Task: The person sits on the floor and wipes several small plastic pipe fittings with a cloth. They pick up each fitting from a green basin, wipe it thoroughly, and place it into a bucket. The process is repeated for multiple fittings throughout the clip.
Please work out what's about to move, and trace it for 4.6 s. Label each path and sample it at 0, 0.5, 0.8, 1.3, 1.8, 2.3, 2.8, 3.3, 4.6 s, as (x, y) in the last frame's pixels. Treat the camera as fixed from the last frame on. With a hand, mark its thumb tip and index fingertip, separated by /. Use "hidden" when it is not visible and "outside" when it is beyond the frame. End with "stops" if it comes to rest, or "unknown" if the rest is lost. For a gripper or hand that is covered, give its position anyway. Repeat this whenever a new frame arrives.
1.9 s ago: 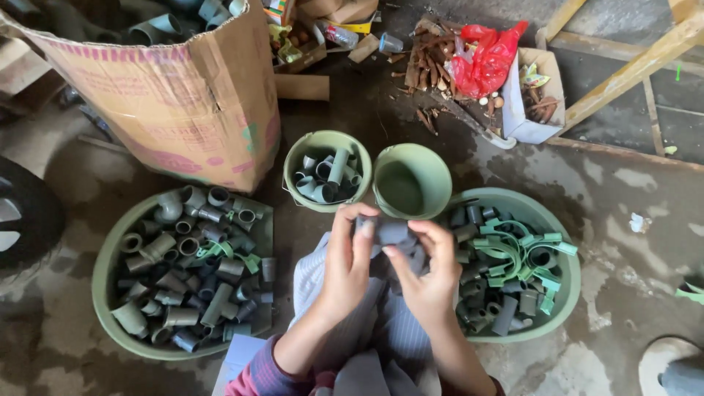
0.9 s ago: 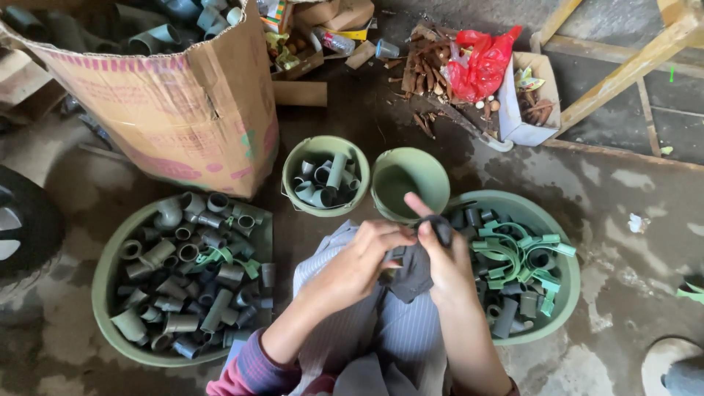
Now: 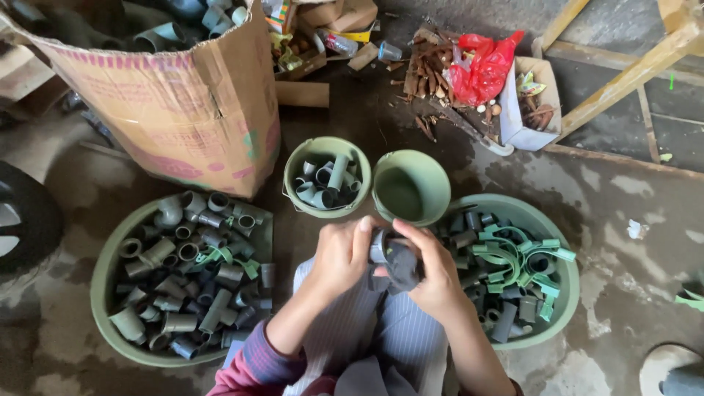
dark grey and lime green cloth: (403, 265) (416, 257) (419, 256) (425, 270) (431, 259) (406, 280) (424, 259) (434, 260) (436, 251)
grey straight pipe coupling: (378, 246) (388, 247) (390, 246) (392, 241) (409, 237) (383, 248) (407, 246) (406, 238) (354, 231)
left hand: (372, 215)/(382, 235) (380, 212)/(392, 229) (377, 250)/(393, 234) (374, 229)/(380, 237) (397, 253)/(402, 240) (366, 217)/(367, 248) (398, 267)/(408, 253) (397, 259)/(390, 222) (384, 236)/(366, 216)
right hand: (370, 272)/(394, 223) (381, 264)/(418, 235) (390, 259)/(413, 240) (394, 269)/(428, 249) (418, 250)/(438, 234) (369, 269)/(414, 233) (426, 232)/(428, 205) (418, 248)/(449, 216) (439, 236)/(480, 226)

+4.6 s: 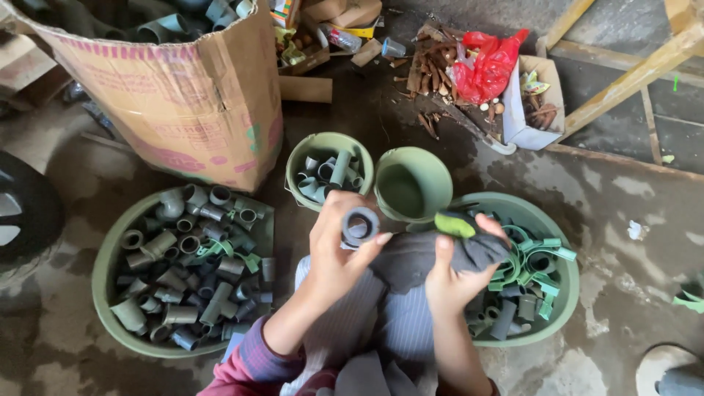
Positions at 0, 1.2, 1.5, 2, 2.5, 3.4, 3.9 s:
dark grey and lime green cloth: (440, 249) (428, 226) (437, 219) (414, 245) (418, 240) stops
grey straight pipe coupling: (360, 227) (389, 202) (398, 214) (379, 201) (379, 212) (378, 222) (377, 221)
left hand: (390, 232)/(372, 212) (409, 212)/(404, 175) (398, 223)/(394, 193) (365, 209)/(379, 186) (369, 210)/(377, 187) (368, 207)/(377, 183) (355, 201)/(374, 192)
right hand: (443, 234)/(485, 224) (402, 226)/(420, 207) (423, 207)/(431, 186) (389, 242)/(406, 216) (397, 241)/(409, 211) (407, 241)/(420, 208) (404, 243)/(418, 213)

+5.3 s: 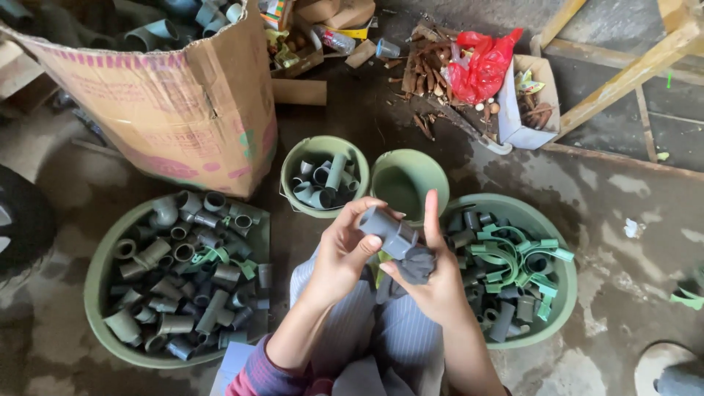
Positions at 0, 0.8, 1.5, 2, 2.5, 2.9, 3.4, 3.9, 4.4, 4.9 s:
dark grey and lime green cloth: (409, 266) (418, 270) (429, 259) (385, 255) (406, 273) (421, 246) (396, 262) (411, 270) (433, 270) (383, 295)
grey straight pipe coupling: (387, 230) (378, 249) (390, 256) (365, 244) (382, 246) (382, 242) (362, 228) (375, 240) (397, 250) (392, 250)
left hand: (383, 234)/(383, 201) (394, 279)/(399, 232) (382, 267)/(405, 237) (344, 222)/(356, 248) (362, 225)/(386, 232) (358, 222)/(383, 239) (373, 232)/(385, 209) (359, 228)/(401, 220) (383, 242)/(387, 223) (366, 255)/(383, 221)
right hand: (385, 262)/(435, 195) (393, 274)/(419, 236) (402, 249)/(409, 224) (358, 256)/(364, 233) (383, 254)/(391, 255) (394, 239)/(392, 223) (376, 259)/(381, 241) (388, 263)/(402, 238) (408, 252)/(414, 239) (399, 249)/(397, 238)

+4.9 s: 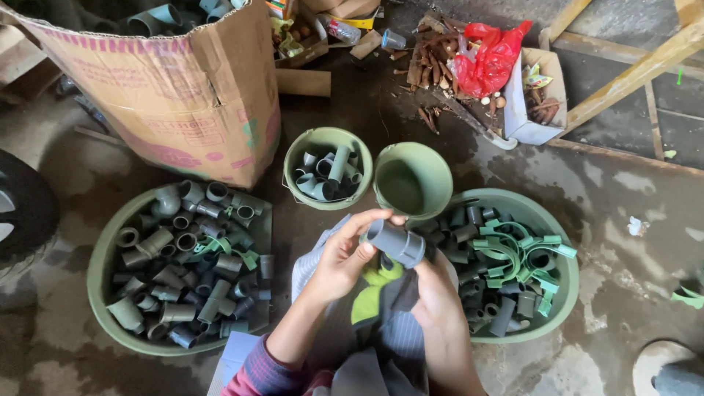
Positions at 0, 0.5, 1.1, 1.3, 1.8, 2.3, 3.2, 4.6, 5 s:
dark grey and lime green cloth: (385, 288) (375, 287) (389, 222) (371, 215) (353, 200) (348, 192) (256, 292) (444, 223) (435, 211)
grey straight pipe coupling: (396, 243) (378, 241) (327, 177) (335, 180) (326, 167) stops
grey-green tee pipe fitting: (216, 300) (216, 300) (216, 300) (216, 300) (216, 300) (216, 300) (188, 301) (414, 196) (410, 198)
left hand: (371, 247)/(388, 214) (384, 247)/(387, 225) (327, 171)/(318, 172) (337, 181)/(324, 180) (329, 176)/(316, 164) (314, 195)/(306, 181) (216, 310)/(212, 306) (402, 201)/(401, 192) (394, 202)/(398, 195)
right hand: (402, 243)/(401, 231) (371, 241)/(374, 228) (374, 173)/(369, 168) (350, 177)/(347, 176) (334, 161)/(339, 164) (326, 160)/(323, 166) (234, 293)/(235, 288) (431, 246)/(487, 203) (435, 202)/(451, 191)

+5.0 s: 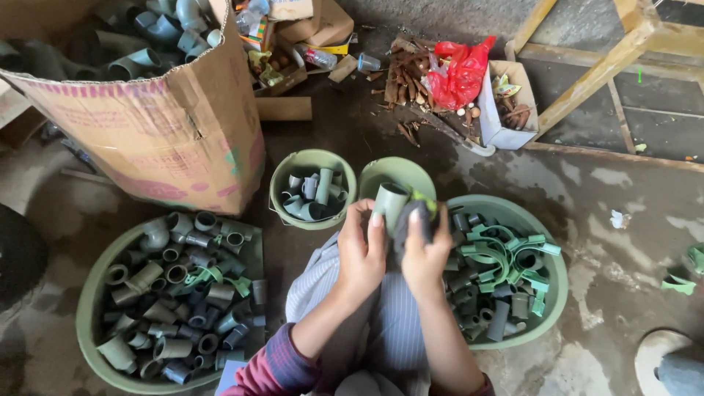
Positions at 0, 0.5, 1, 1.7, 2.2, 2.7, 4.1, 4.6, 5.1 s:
dark grey and lime green cloth: (416, 222) (426, 228) (389, 241) (392, 246) (393, 248) (398, 244) (403, 276) (396, 254) (397, 258)
grey-green tee pipe fitting: (388, 211) (387, 216) (360, 217) (364, 223) (369, 221) (371, 223) (380, 231) (354, 219) (353, 236)
left hand: (374, 216)/(378, 209) (358, 206)/(373, 196) (360, 210)/(362, 212) (364, 216)/(365, 219) (376, 214)/(381, 219) (380, 221)/(376, 211) (373, 223)/(379, 211) (337, 210)/(357, 212) (347, 262)/(344, 219)
right hand: (415, 213)/(430, 201) (435, 221)/(428, 216) (374, 246)/(376, 240) (386, 246)/(386, 239) (388, 245)/(396, 239) (387, 232)/(393, 227) (379, 250)/(394, 235) (375, 252)/(393, 237) (376, 243)/(389, 250)

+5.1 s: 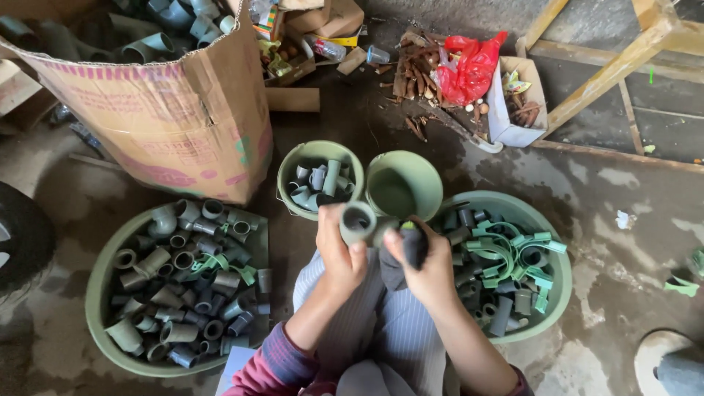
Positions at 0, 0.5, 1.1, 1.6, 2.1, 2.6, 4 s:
dark grey and lime green cloth: (405, 249) (395, 259) (428, 234) (420, 232) (403, 232) (420, 237) (390, 256)
grey-green tee pipe fitting: (362, 224) (362, 215) (381, 235) (355, 212) (371, 212) (370, 226) (382, 224)
left hand: (356, 251)/(353, 208) (351, 212)/(357, 198) (382, 253)/(399, 237) (356, 230)/(344, 193) (383, 223)/(380, 197) (392, 238)/(378, 206) (392, 239)/(377, 208)
right hand: (385, 233)/(396, 241) (368, 255)/(378, 242) (405, 209)/(401, 200) (397, 243)/(419, 216) (380, 223)/(398, 221) (398, 251)/(425, 224) (379, 255)/(390, 247)

